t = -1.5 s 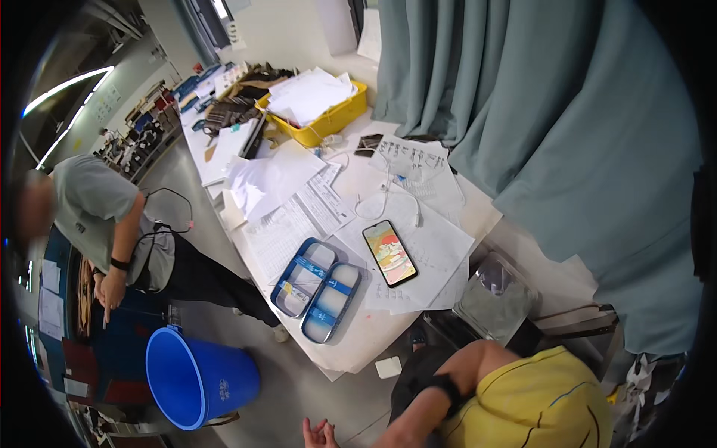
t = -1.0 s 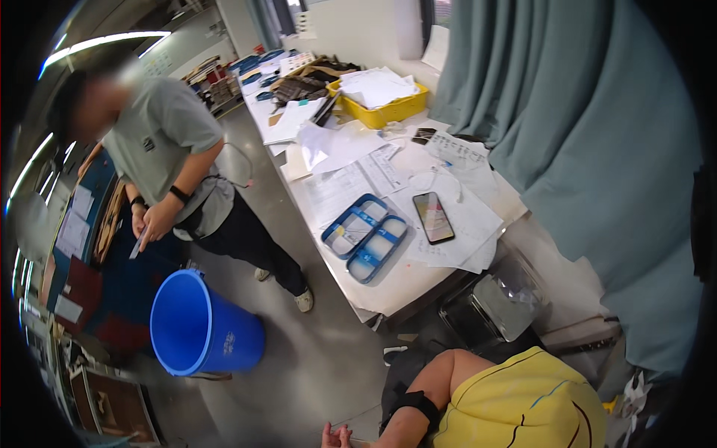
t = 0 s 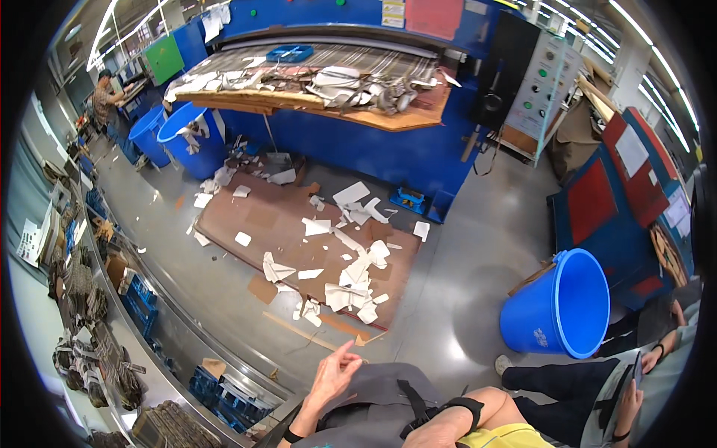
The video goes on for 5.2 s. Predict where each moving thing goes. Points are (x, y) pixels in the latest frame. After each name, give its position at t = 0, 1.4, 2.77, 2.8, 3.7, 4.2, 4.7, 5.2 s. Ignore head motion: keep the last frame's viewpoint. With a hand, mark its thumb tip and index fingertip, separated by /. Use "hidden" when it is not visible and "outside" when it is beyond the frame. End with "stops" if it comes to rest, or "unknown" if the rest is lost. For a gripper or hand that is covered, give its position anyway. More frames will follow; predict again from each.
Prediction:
blue rectangular cutting die: (289, 53) (289, 53) (294, 66) (298, 67) (285, 66) (279, 60) (278, 66) (283, 67)
left hand: (360, 361)/(351, 341) (214, 128)/(210, 127) (257, 75)/(268, 62) (260, 74)/(270, 61) (258, 76)/(266, 62) (253, 73)/(259, 64) (254, 75)/(260, 65) (256, 79)/(264, 64)
right hand: outside (313, 61)/(313, 65) (304, 71)/(317, 71) (310, 73)/(322, 71) (298, 66)/(306, 63) (278, 65)/(297, 60) (278, 82)/(285, 81) (284, 77)/(291, 70)

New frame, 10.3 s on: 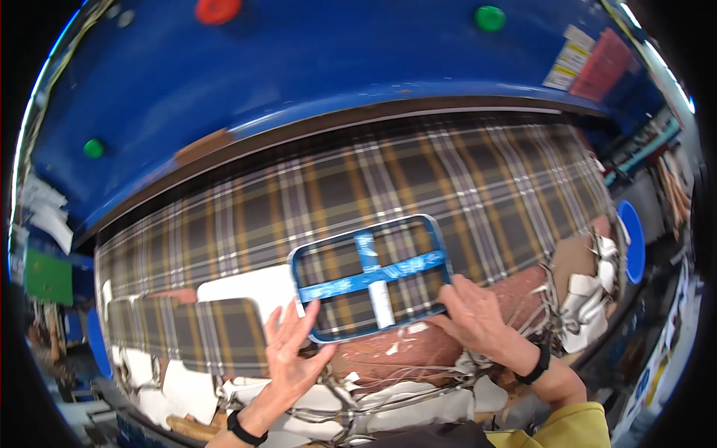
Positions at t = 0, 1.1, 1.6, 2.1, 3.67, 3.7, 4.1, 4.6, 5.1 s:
blue rectangular cutting die: (373, 277) (366, 240) (366, 239) (361, 181) hidden hidden hidden hidden hidden
wooden sliding press tray with plaid fabric: (370, 349) (370, 349) (370, 349) (459, 219) (407, 207) (407, 207) (407, 207) (407, 207) (382, 218)
left hand: (333, 344)/(313, 301) (312, 321)/(293, 278) (307, 318)/(285, 275) (291, 266)/(275, 220) (110, 212)/(71, 225) (115, 207)/(69, 225) (186, 264)/(143, 242) (149, 239)/(102, 234) (355, 271)/(353, 252)
right hand: (431, 319)/(446, 302) (390, 289)/(403, 261) (387, 295)/(402, 259) (359, 242)/(371, 202) (520, 68)/(597, 54) (511, 55)/(593, 43) (497, 215)/(539, 177) (521, 141)/(561, 98) (479, 230)/(484, 238)

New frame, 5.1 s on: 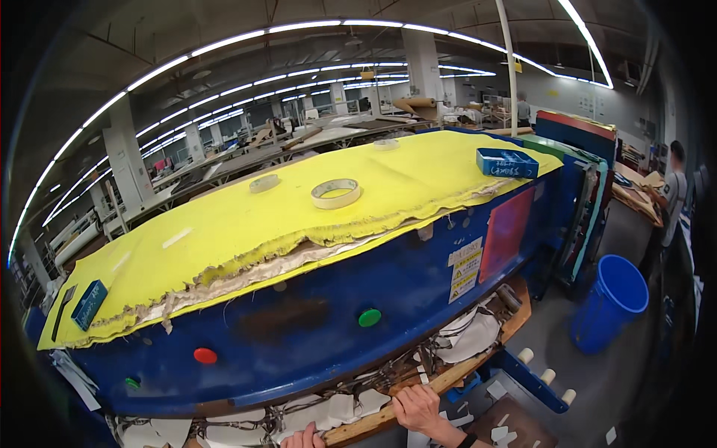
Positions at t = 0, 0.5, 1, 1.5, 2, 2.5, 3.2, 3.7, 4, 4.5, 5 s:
blue rectangular cutting die: hidden hidden hidden (320, 418) (334, 420) (343, 411) (416, 388) stops
wooden sliding press tray with plaid fabric: (342, 401) (315, 396) (323, 399) outside stops
stack of cut plaid fabric pieces: hidden hidden hidden hidden hidden (329, 433) (329, 433) (322, 434) (337, 426) (347, 429) (312, 434)
left hand: (316, 434)/(313, 424) (311, 429)/(305, 424) outside/(323, 445) outside/(265, 438) outside/(275, 434) outside/(270, 429) outside/(277, 442) outside/(269, 438) outside/(297, 435) (338, 444)/(309, 424) outside/(283, 437)
right hand: (394, 397)/(400, 400) (390, 393)/(395, 395) (411, 415)/(411, 412) (340, 435)/(342, 426) (308, 446)/(305, 437) (335, 440)/(322, 432) (366, 429)/(363, 421) (318, 447)/outside (338, 447)/outside outside outside/(413, 445)

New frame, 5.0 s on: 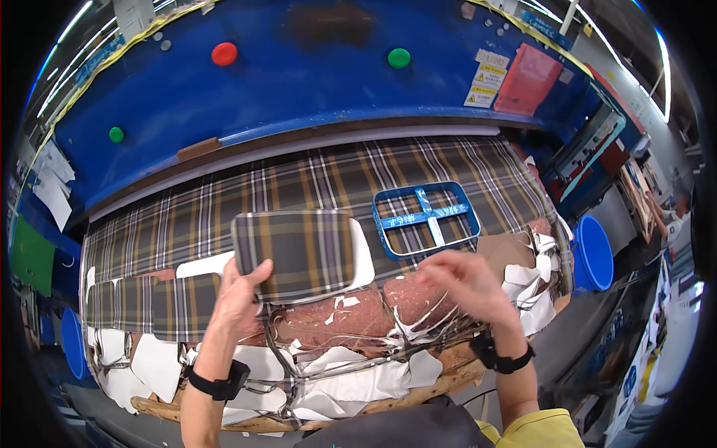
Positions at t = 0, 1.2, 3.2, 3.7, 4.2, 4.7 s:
blue rectangular cutting die: (427, 217) (414, 225) (411, 237) (409, 239) (399, 240) (389, 197)
wooden sliding press tray with plaid fabric: (319, 314) (319, 314) (319, 314) (319, 314) (403, 308) (371, 264)
stack of cut plaid fabric pieces: (295, 254) (278, 270) stops
left hand: (268, 261)/(259, 250) (382, 284)/(336, 232) (380, 301)/(366, 252) (378, 300)/(360, 256) (378, 300)/(355, 264) (365, 243)/(349, 208)
right hand: (430, 271)/(422, 270) (463, 225)/(461, 214) (458, 261)/(464, 212) (459, 262)/(464, 211) (451, 267)/(458, 219) (424, 222)/(433, 180)

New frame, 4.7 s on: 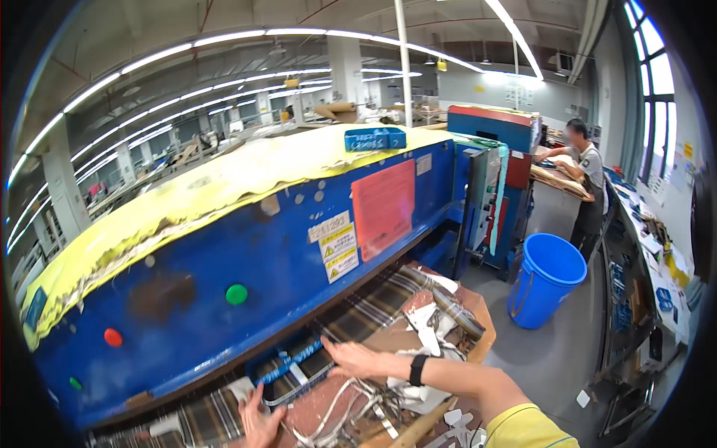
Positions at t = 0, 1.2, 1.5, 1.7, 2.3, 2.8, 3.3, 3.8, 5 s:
wooden sliding press tray with plaid fabric: (308, 409) (246, 402) (246, 402) (246, 402) (246, 402) (246, 402) (246, 402) (246, 402) (277, 389)
left hand: (285, 411)/(262, 385) (84, 373)/(68, 378) (231, 422)/(220, 400) (335, 422)/(335, 396) (392, 418)/(391, 400) (443, 390)/(437, 381) (463, 401)/(460, 395) (457, 432)/(459, 426) (285, 417)/(275, 411)
right hand: (330, 374)/(325, 334) (244, 277)/(272, 289) outside outside outside outside outside outside (342, 382)/(347, 379)

